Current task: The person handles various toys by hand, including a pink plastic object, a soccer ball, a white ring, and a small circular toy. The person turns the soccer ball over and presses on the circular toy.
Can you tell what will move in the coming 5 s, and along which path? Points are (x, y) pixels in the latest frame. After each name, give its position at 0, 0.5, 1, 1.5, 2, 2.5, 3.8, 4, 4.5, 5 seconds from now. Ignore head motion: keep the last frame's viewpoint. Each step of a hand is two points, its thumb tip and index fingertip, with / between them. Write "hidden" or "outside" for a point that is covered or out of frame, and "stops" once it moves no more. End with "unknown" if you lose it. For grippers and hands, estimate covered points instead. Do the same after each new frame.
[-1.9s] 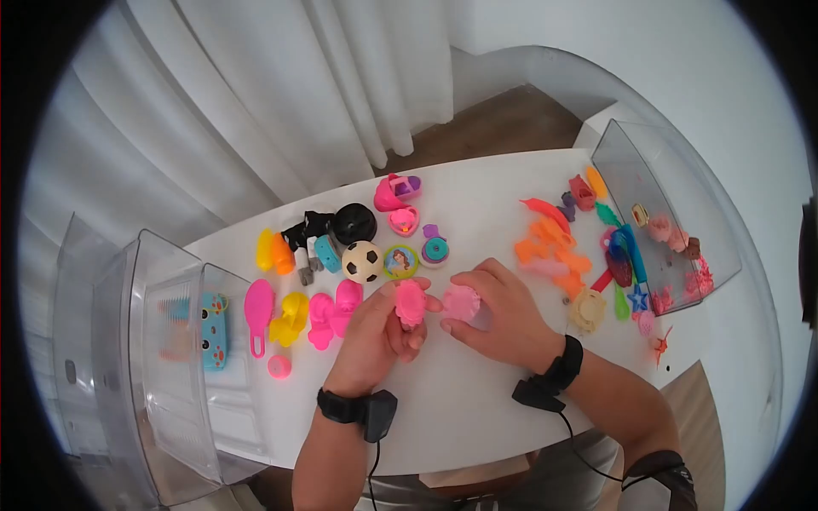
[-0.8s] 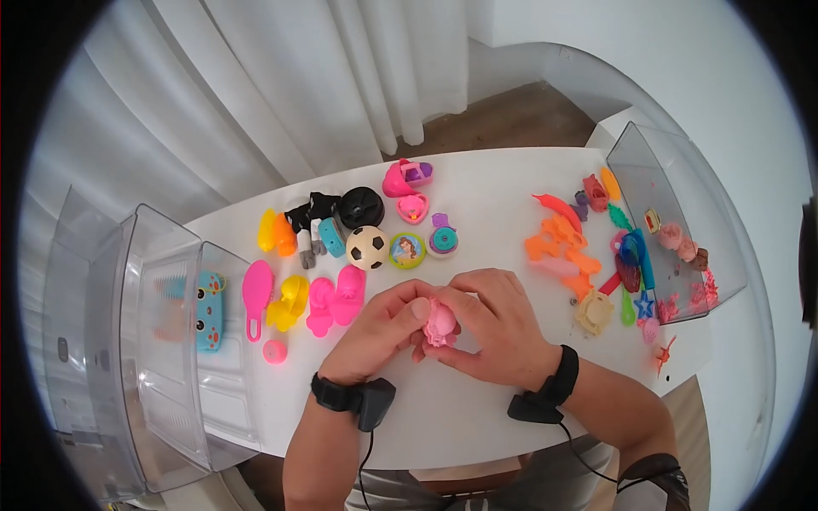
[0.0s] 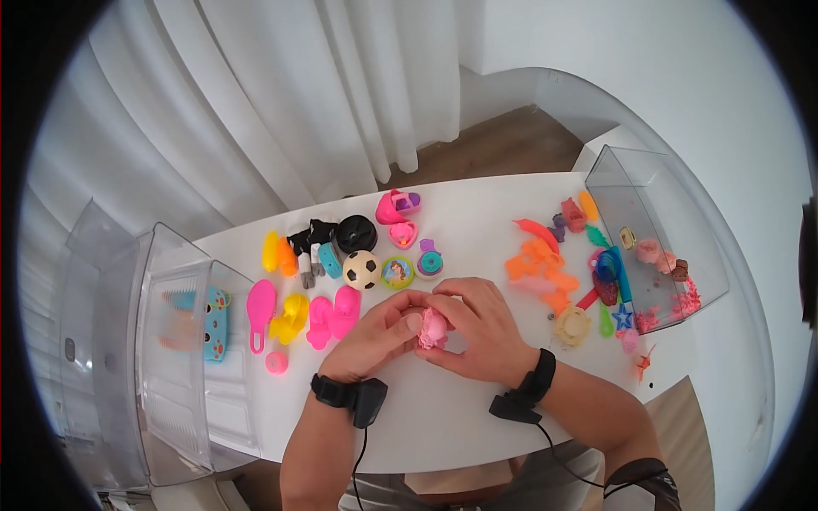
light pink toy cake top: (435, 328) (436, 317) (439, 315) (436, 312) (428, 316) (477, 390) (430, 316) (434, 319) (433, 321) (436, 314)
bright pink scalloped toy base: (422, 324) (427, 315) (433, 315) (444, 338) (456, 363) (469, 391) hidden hidden hidden hidden
left hand: (423, 316)/(437, 299) (424, 311)/(434, 296) (422, 305)/(436, 305) (440, 312)/(432, 293) (424, 301)/(428, 300) (474, 408)/(482, 381) (417, 303)/(434, 301) (420, 302)/(434, 299) (418, 303)/(437, 304) (422, 304)/(430, 300)
right hand: (428, 348)/(434, 303) (430, 343)/(434, 292) (427, 341)/(441, 302) (433, 339)/(437, 287) (453, 291)/(449, 284) (444, 252)/(445, 250) (436, 342)/(430, 287) (430, 349)/(425, 292) (429, 351)/(427, 299) (431, 340)/(427, 296)

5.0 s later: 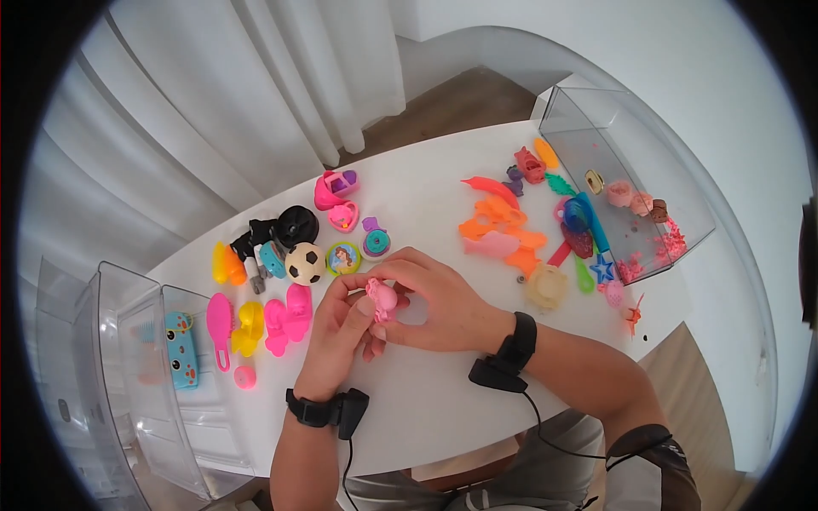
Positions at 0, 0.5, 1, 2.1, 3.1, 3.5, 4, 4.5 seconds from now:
left hand: (364, 291)/(378, 284) (356, 284)/(376, 278) (360, 284)/(369, 280) (362, 286)/(380, 279) (370, 287)/(379, 283) (382, 302)/(383, 282) (366, 287)/(384, 289) (375, 296)/(378, 295)
right hand: (385, 329)/(371, 281) (402, 271)/(384, 251) (381, 335)/(361, 276) (376, 331)/(365, 278) (377, 330)/(370, 276) (378, 331)/(364, 278) (376, 326)/(367, 280) (377, 325)/(360, 282)

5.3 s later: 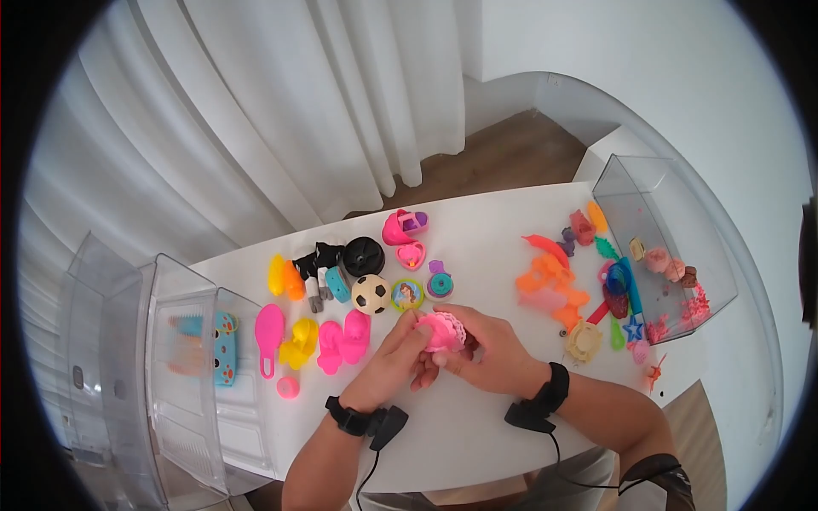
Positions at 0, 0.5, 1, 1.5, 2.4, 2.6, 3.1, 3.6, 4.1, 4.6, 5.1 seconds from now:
light pink toy cake top: (454, 331) (454, 332) (444, 337) (455, 324) (455, 331) (461, 333) (466, 326) (435, 325) (445, 340) (448, 336) (427, 343)
left hand: (426, 324)/(438, 330) (439, 314)/(457, 332) (433, 326)/(458, 324) (426, 323)/(451, 313) (431, 327)/(446, 321) (433, 326)/(443, 317) (440, 325)/(459, 312) (424, 311)/(450, 304) (434, 325)/(456, 320) (412, 306)/(456, 325) (412, 300)/(454, 317)
right hand: (439, 356)/(437, 314) (443, 356)/(444, 302) (436, 368)/(433, 310) (439, 356)/(447, 298) (439, 358)/(452, 307) (438, 354)/(466, 324) (451, 333)/(467, 325) (442, 355)/(441, 328) (444, 358)/(446, 325) (467, 338)/(453, 309) (436, 361)/(430, 320)

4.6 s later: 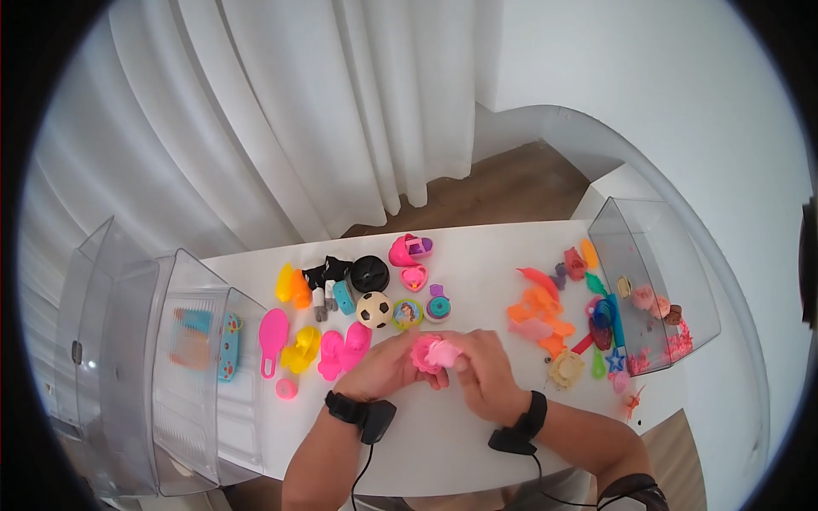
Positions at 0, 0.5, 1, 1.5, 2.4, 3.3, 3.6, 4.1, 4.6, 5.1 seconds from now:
light pink toy cake top: (444, 354) (424, 359) (426, 364) (441, 355) (444, 355) (442, 356) (443, 354) (446, 353) (442, 355) (444, 346)
left hand: (413, 324)/(451, 345) (413, 319)/(450, 338) (416, 323)/(450, 331) (425, 334)/(453, 343) (437, 352)/(453, 331) (443, 368)/(458, 333) (445, 365)/(458, 336) (443, 368)/(455, 330) (438, 355)/(451, 336) (403, 330)/(424, 318)
right hand: (460, 357)/(451, 330) (430, 375)/(428, 338) (429, 380)/(427, 341) (435, 373)/(438, 334) (435, 375)/(440, 330) (438, 373)/(437, 332) (437, 368)/(441, 324) (437, 368)/(436, 325) (433, 374)/(430, 331) (436, 361)/(455, 330)

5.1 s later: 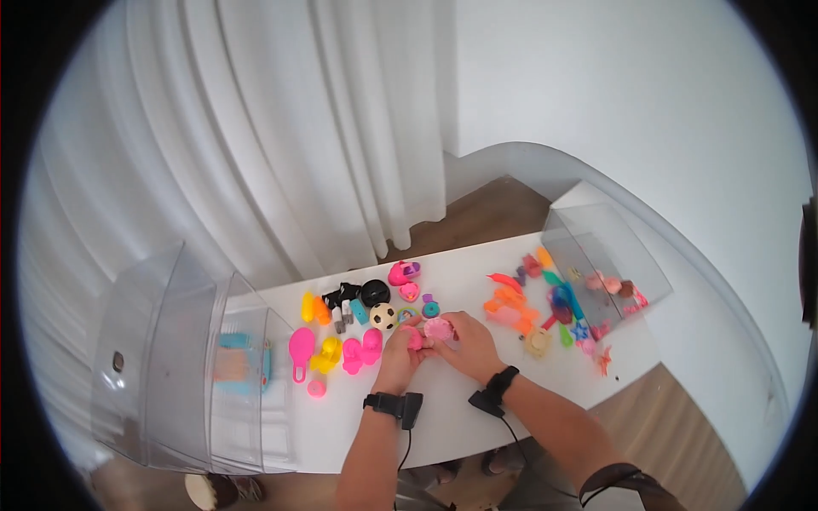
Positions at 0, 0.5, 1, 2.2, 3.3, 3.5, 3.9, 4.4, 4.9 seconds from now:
light pink toy cake top: (438, 330) (435, 337) (431, 344) (436, 350) (415, 348) (423, 349) stops
bright pink scalloped toy base: (414, 339) (418, 345) hidden hidden (449, 329) (448, 333) (438, 339) (424, 348) (427, 346)
left hand: (407, 325)/(421, 318) (406, 324)/(430, 325) (423, 330)/(437, 329) (425, 344)/(426, 344) (416, 346)/(421, 342) (418, 345)/(426, 342) (423, 341)/(432, 341) (415, 340)/(427, 341) (416, 337)/(433, 342)
right hand: (434, 342)/(445, 318) (437, 349)/(445, 319) (429, 363)/(433, 325) (435, 363)/(442, 339) (453, 339)/(461, 334) (451, 343)/(459, 339) (433, 366)/(433, 350) (430, 359)/(432, 341) (428, 360)/(431, 336)

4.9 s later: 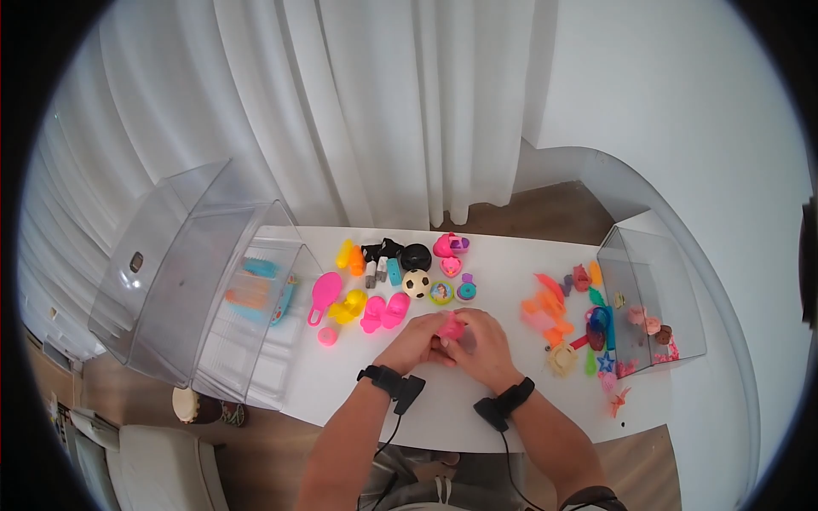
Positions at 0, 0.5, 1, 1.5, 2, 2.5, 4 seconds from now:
bright pink scalloped toy base: (451, 327) (475, 314) (454, 323) (464, 320) (452, 322) (444, 318) hidden
right hand: (447, 342)/(457, 318) (487, 311)/(487, 312) (467, 321)/(473, 322) (477, 319)/(481, 320) (466, 325)/(473, 325) (465, 332)/(466, 327) (474, 325)/(478, 322)

